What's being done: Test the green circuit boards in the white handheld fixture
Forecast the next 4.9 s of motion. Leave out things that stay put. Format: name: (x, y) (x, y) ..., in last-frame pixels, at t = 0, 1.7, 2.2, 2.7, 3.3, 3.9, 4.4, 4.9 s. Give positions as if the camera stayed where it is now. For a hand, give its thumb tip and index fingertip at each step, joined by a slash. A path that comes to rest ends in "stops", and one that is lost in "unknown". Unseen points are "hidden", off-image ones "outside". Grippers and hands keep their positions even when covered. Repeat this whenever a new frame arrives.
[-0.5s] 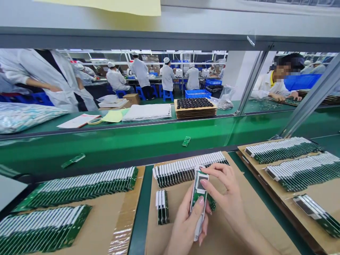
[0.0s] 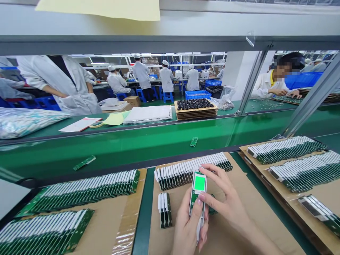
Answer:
white handheld test fixture: (198, 211) (187, 193) (187, 191) (187, 189) (188, 206) (185, 206) (185, 205) (191, 197)
green circuit board with display: (199, 191) (244, 213) stops
green circuit board with display: (194, 142) (213, 136) (210, 145) (202, 165) (186, 188) (182, 188) (182, 187) (229, 178)
left hand: (202, 197)/(203, 189) (191, 189)/(194, 199) unknown
right hand: (202, 194)/(200, 171) (214, 139)/(215, 135) (213, 129)/(215, 129) (203, 156)/(199, 149) (185, 174)/(184, 169) (188, 184)/(180, 169) (187, 184)/(180, 169) (232, 167)/(229, 165)

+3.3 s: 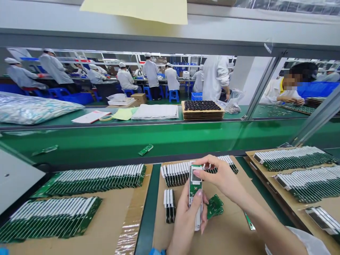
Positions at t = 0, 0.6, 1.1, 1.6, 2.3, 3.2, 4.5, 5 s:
white handheld test fixture: (195, 202) (192, 202) (192, 201) (199, 194) (193, 191) (201, 195) (205, 204) (199, 191)
green circuit board with display: (195, 184) (191, 184) (192, 183) (237, 179) (249, 208) stops
green circuit board with display: (215, 206) (215, 206) (215, 206) (215, 206) (215, 206) (210, 185) (209, 186) (259, 195)
left hand: (202, 190)/(200, 182) (196, 188)/(198, 187) (195, 187)/(198, 187) (205, 189)/(209, 188) (199, 185)/(202, 186) (218, 202)/(207, 183) (212, 195)/(211, 191) (211, 187)/(208, 191)
right hand: (194, 171)/(193, 167) (196, 181)/(189, 166) (196, 181)/(189, 165) (241, 169)/(237, 167) (242, 190)/(238, 187) (220, 175)/(215, 167) (210, 184)/(207, 170) (251, 180)/(246, 178)

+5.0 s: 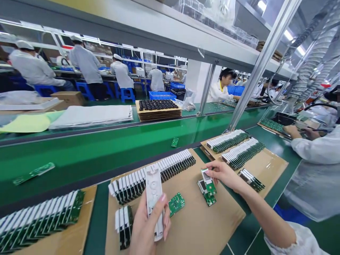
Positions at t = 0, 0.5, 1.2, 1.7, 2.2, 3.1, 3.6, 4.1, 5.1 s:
white handheld test fixture: (155, 202) (153, 204) (155, 202) (162, 214) (163, 214) (168, 210) (157, 202) (149, 202) (166, 212)
green circuit board with display: (209, 181) (206, 194) (206, 194) (206, 194) (206, 194) (206, 194) hidden hidden hidden
green circuit board with display: (175, 142) (175, 142) (164, 148) (153, 203) (156, 197) (167, 194) (208, 191) hidden hidden
green circuit board with display: (176, 203) (176, 203) (176, 203) (176, 203) (176, 203) (176, 203) (176, 203) (176, 200) (166, 197)
left hand: (166, 191)/(166, 196) (164, 194)/(164, 198) (171, 200)/(167, 197) (167, 200)/(170, 190) (166, 197)/(171, 199) (172, 198)/(175, 193) (162, 195)/(167, 196) (164, 196)/(159, 192) (170, 200)/(175, 199)
right hand: (204, 170)/(201, 169) (184, 142)/(185, 139) (174, 144)/(175, 135) (168, 187)/(168, 175) (166, 195)/(165, 174) (172, 189)/(173, 176) (204, 175)/(204, 175) (185, 200)/(176, 191) (171, 192)/(169, 177)

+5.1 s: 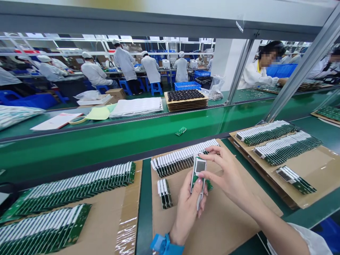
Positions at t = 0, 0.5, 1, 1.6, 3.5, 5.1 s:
white handheld test fixture: (198, 186) (197, 187) (199, 188) (195, 179) hidden hidden
green circuit board with display: (199, 174) (198, 174) (200, 173) (237, 175) (291, 167) hidden
green circuit board with display: (181, 131) (181, 131) (181, 131) (181, 131) (181, 131) (219, 110)
right hand: (201, 171)/(199, 158) (201, 174)/(198, 157) (202, 173)/(202, 157) (232, 163)/(230, 163) (297, 158)/(287, 156) (221, 113)/(218, 112)

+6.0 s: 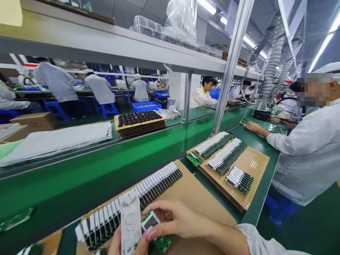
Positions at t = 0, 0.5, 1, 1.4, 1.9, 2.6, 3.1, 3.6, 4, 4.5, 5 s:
white handheld test fixture: hidden (148, 238) (149, 249) (150, 249) (151, 244) (154, 240) (155, 241) (155, 243) (126, 249) (117, 251) (120, 250)
green circuit board with display: (156, 231) (154, 222) (149, 229) (150, 229) (150, 228) (191, 221) (189, 224) stops
green circuit board with display: (194, 159) (194, 159) (194, 159) (194, 159) (194, 159) (194, 159) (190, 160) (197, 153) (198, 155) (195, 162) (166, 199)
right hand: (149, 237)/(141, 216) (161, 211)/(159, 199) (156, 228)/(151, 202) (156, 230)/(150, 203) (156, 227)/(151, 203) (179, 216)/(179, 209) (188, 165)/(186, 160) (197, 155)/(195, 151) (196, 157)/(195, 150) (187, 167)/(186, 161) (169, 204)/(166, 194)

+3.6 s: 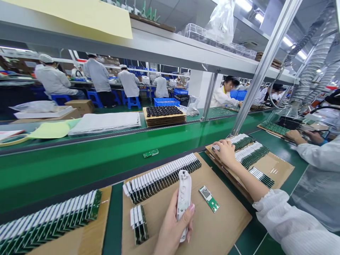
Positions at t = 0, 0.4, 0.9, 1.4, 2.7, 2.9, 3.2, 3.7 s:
white handheld test fixture: (184, 204) (167, 199) (161, 199) (161, 199) (174, 207) (171, 206) (171, 207) (169, 209)
green circuit board with display: (216, 147) (217, 149) (216, 152) (193, 175) (174, 193) (171, 193) stops
green circuit board with display: (151, 153) (151, 153) (151, 153) (151, 153) (151, 153) (151, 153) (173, 148) (180, 203)
left hand: (193, 201)/(184, 187) (176, 194)/(176, 192) (168, 194)/(168, 192) (174, 194)/(171, 192) (177, 195)/(180, 190) (175, 196)/(179, 194) (171, 197)/(177, 193) (173, 196)/(177, 198)
right hand: (216, 149)/(214, 145) (215, 151)/(214, 145) (209, 156)/(207, 151) (195, 179)/(191, 173) (185, 152)/(182, 146) (186, 144)/(186, 138) (185, 146)/(186, 143) (185, 202)/(176, 195)

